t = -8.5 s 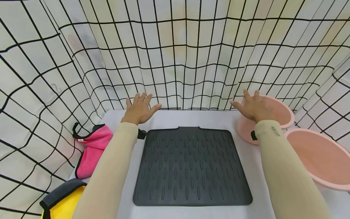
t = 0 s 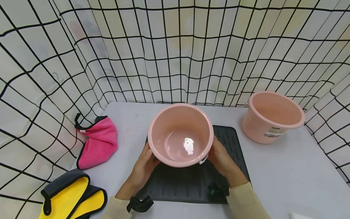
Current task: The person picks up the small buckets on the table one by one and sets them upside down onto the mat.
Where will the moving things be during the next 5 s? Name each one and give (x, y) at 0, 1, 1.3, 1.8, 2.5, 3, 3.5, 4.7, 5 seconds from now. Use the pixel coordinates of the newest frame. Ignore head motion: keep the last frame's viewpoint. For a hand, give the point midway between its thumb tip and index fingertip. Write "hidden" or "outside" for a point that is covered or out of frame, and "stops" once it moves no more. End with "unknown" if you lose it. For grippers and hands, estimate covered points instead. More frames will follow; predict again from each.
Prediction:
small pink plastic bucket: (180, 136) (173, 143) (168, 144) (168, 137) stops
left hand: (148, 140) (136, 133) (137, 130) (140, 134) (144, 135) (147, 136) (148, 138) stops
right hand: (198, 132) (190, 134) (187, 129) (183, 131) (177, 135) (176, 138) (174, 140) stops

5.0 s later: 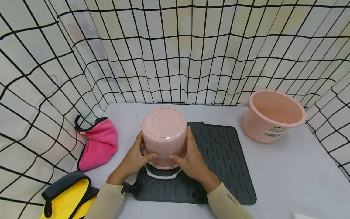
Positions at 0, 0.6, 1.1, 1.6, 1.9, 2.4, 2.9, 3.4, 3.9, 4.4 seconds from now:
left hand: (147, 140) (147, 140) (147, 140) (147, 140) (147, 140) (147, 140) (144, 140) (142, 140) (151, 136) (219, 133)
right hand: (173, 140) (172, 140) (172, 140) (172, 140) (172, 140) (172, 140) (174, 140) (180, 142) (211, 135) (276, 111)

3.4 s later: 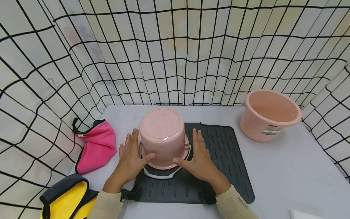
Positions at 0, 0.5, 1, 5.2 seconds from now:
small pink plastic bucket: (270, 116) (270, 116) (270, 116) (243, 143)
left hand: (140, 141) (148, 136) (214, 132) (205, 135)
right hand: (178, 142) (208, 135) (271, 110) unknown

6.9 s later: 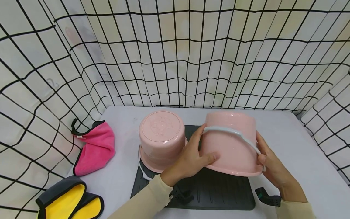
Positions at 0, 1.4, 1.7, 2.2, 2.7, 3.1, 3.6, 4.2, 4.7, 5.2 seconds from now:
left hand: (206, 137) (202, 148) (202, 144) stops
right hand: (245, 140) (230, 149) (230, 148) (230, 145) (230, 145) (229, 145) (229, 145) (232, 146) (232, 151) (234, 153)

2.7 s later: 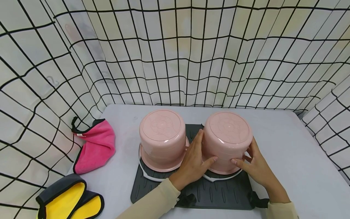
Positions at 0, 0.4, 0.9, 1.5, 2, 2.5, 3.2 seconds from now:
right hand: (231, 145) (230, 145) (230, 145) (233, 146) (233, 150) (235, 153) (240, 172)

